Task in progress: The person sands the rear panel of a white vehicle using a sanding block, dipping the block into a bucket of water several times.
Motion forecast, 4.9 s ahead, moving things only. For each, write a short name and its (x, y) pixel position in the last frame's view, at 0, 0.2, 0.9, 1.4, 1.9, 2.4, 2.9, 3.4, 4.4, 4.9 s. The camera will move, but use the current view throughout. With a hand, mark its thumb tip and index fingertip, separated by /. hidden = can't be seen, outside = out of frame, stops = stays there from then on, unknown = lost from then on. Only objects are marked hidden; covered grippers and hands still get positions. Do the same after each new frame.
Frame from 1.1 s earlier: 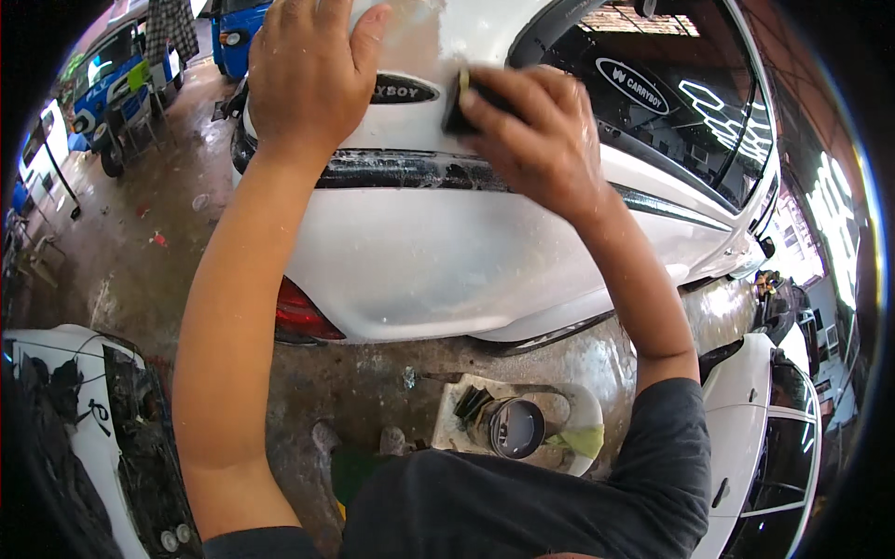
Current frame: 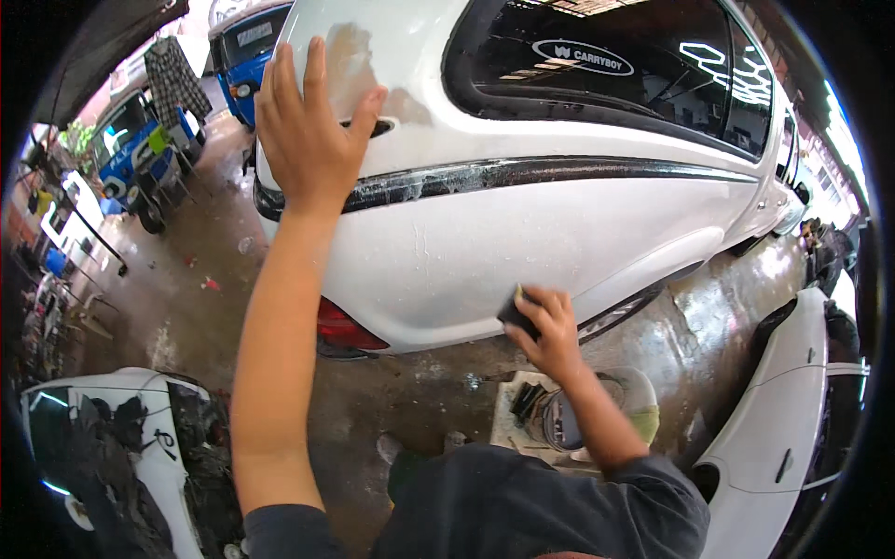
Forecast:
black sanding block with yellow edge: (520, 310) (532, 391) (564, 430) (559, 425) (538, 411) (503, 388) (414, 359) (401, 338) (403, 9) (398, 94)
left hand: (386, 96)/(330, 39) (398, 113)/(313, 51) (373, 164)/(304, 64) (300, 174)/(209, 102) (352, 161)/(269, 81) (479, 396)/(479, 395) (396, 381)/(400, 361) (384, 359)/(380, 331) unknown
right hand: (511, 330)/(520, 304) (527, 393)/(537, 375) (561, 433)/(573, 426) (553, 427)/(566, 419) (544, 435)/(552, 430) (501, 401)/(512, 382) (414, 381)/(414, 349) (407, 359)/(401, 324) (390, 56)/(394, 14) (391, 105)/(390, 63)

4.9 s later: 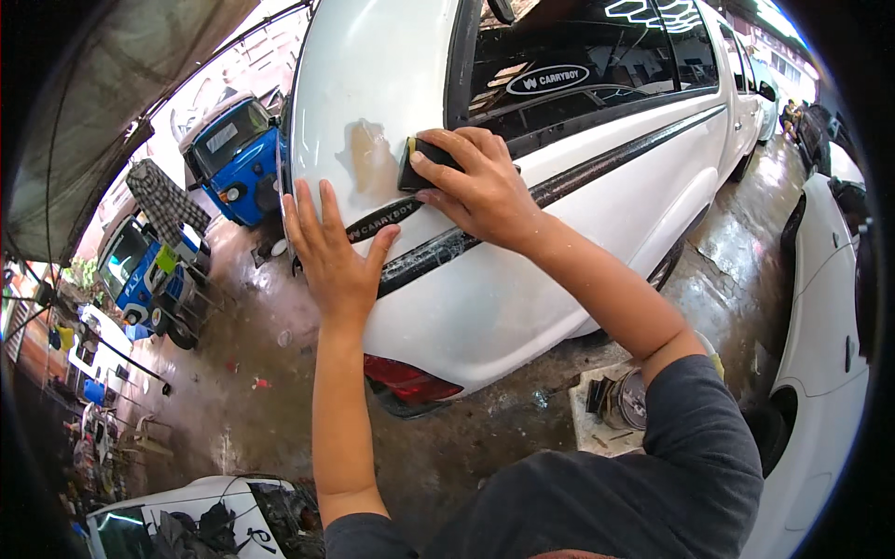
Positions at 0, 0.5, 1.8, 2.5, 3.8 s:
black sanding block with yellow edge: (424, 165) (403, 109) (383, 10) (379, 69) (403, 144)
right hand: (419, 175)/(409, 140) (403, 129)/(400, 93) (378, 31)/(396, 2) (385, 109)/(383, 68) (394, 166)/(394, 131)

